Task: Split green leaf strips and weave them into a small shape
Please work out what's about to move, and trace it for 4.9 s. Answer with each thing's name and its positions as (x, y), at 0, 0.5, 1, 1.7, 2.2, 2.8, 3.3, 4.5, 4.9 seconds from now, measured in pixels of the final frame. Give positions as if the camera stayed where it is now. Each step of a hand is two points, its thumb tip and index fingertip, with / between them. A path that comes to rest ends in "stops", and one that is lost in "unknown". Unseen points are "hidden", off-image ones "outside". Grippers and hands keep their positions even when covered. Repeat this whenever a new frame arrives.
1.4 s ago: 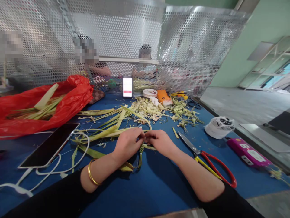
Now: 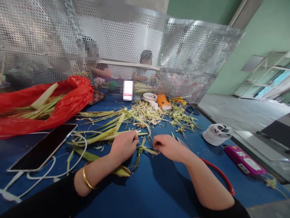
left hand: (136, 140)/(135, 143) (136, 141)/(136, 143) (137, 140)/(138, 143) (142, 142)/(142, 145) (144, 141)/(142, 143) (146, 147)/(147, 148) (148, 144)/(144, 145) (139, 141)/(142, 145) (140, 140)/(142, 142)
right hand: (159, 147)/(158, 150) (152, 141)/(150, 144) (148, 138)/(148, 143) (147, 142)/(149, 148) (148, 139)/(147, 145) (146, 139)/(144, 144) (144, 148)/(146, 148) (147, 143)/(142, 142) (145, 144)/(139, 142)

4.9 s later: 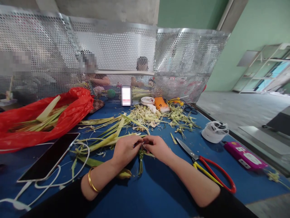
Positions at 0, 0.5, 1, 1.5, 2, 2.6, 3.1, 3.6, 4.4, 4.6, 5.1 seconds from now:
small woven green leaf shape: (141, 154) (144, 153) (143, 150) (143, 151) (142, 147) (143, 149) (145, 148) (143, 145) (145, 140) (143, 140) (137, 141)
left hand: (140, 143)/(142, 145) (141, 143)/(142, 145) (141, 143)/(142, 144) (142, 142)/(143, 144) (135, 139)/(134, 142) (139, 135)/(135, 140) (143, 136)/(140, 142) (143, 137)/(141, 141) unknown
right hand: (145, 147)/(138, 145) (145, 145)/(145, 146) (147, 141)/(145, 141) (147, 142)/(145, 144) (158, 145)/(155, 149) (147, 141)/(147, 143) (146, 138)/(147, 141) (145, 140)/(142, 139) (149, 133)/(149, 136) (149, 134)/(150, 136) (163, 132)/(163, 128)

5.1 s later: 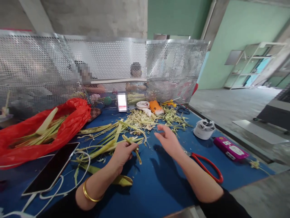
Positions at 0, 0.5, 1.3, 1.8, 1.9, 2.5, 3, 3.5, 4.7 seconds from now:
small woven green leaf shape: (135, 145) (134, 144) (133, 143) (135, 146) (135, 145) (136, 145) (136, 144) (132, 139) (134, 144)
large scissors with red and yellow handles: (194, 157) (192, 158) (165, 163) (159, 164) (159, 164) (159, 165) (158, 167) (160, 165) (148, 165)
left hand: (140, 143)/(138, 149) (138, 142)/(136, 147) (137, 140)/(138, 142) (139, 143)/(140, 146) (139, 144)/(140, 146) (140, 144)/(140, 146) (140, 143)/(139, 146) (135, 138)/(135, 136) (133, 139)/(132, 137)
right hand: (157, 135)/(157, 131) (198, 166)/(192, 153) (161, 173)/(159, 159) (153, 169)/(151, 161) (153, 169)/(152, 162) (151, 170)/(153, 170) (150, 171)/(153, 170) (153, 172)/(154, 154) (143, 171)/(143, 155)

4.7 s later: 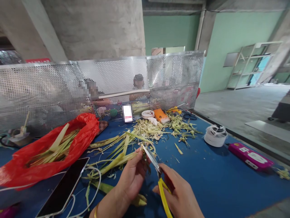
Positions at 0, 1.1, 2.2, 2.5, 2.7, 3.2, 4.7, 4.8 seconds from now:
small woven green leaf shape: (145, 156) (145, 158) (149, 155) (150, 158) (150, 158) (150, 159) (154, 161) (153, 161)
large scissors with red and yellow handles: (162, 179) (161, 180) (186, 172) (191, 177) (192, 179) (194, 180) (185, 164) (178, 166)
left hand: (144, 150)/(142, 149) (144, 152)/(144, 150) (155, 160)/(148, 145) (155, 164)/(148, 142) (156, 167)/(148, 140) (158, 166)/(147, 140) (159, 165)/(149, 142) (159, 164)/(148, 142)
right hand: (157, 186)/(156, 168) (158, 186)/(159, 167) (186, 182)/(177, 159) (193, 189)/(180, 163) (195, 190)/(182, 166) (198, 190)/(185, 167) (189, 169)/(182, 155) (183, 171)/(179, 160)

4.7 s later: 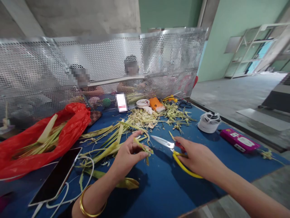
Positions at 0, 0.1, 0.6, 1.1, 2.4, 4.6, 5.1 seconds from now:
small woven green leaf shape: (145, 150) (145, 150) (141, 148) (143, 149) (140, 147) hidden hidden
large scissors with red and yellow handles: (177, 150) (170, 152) (165, 154) stops
left hand: (150, 153)/(141, 131) (150, 153)/(141, 131) (146, 152)/(135, 127) (148, 154)/(140, 132) (141, 147)/(138, 139) unknown
right hand: (180, 155)/(174, 142) (174, 156)/(171, 147) (143, 145)/(144, 149) (146, 138)/(150, 144) (143, 146)/(146, 147) unknown

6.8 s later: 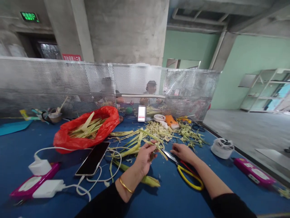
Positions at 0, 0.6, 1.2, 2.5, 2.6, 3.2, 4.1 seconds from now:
small woven green leaf shape: (156, 148) (159, 149) (165, 153) (157, 146) (155, 144) (149, 145) (149, 145)
large scissors with red and yellow handles: (180, 165) (180, 165) (180, 165) (180, 165) (180, 165) (180, 159) (177, 147)
left hand: (158, 146)/(155, 142) (163, 149)/(157, 143) (161, 149)/(168, 158) (156, 144)/(154, 145) (154, 142)/(153, 144) (149, 140)/(148, 142) (146, 139)/(146, 140)
right hand: (172, 151)/(174, 153) (162, 155)/(162, 152) (168, 151)/(167, 151) (179, 162)/(179, 162) (185, 165)/(183, 162) (189, 160)/(178, 154) (175, 154)/(171, 144)

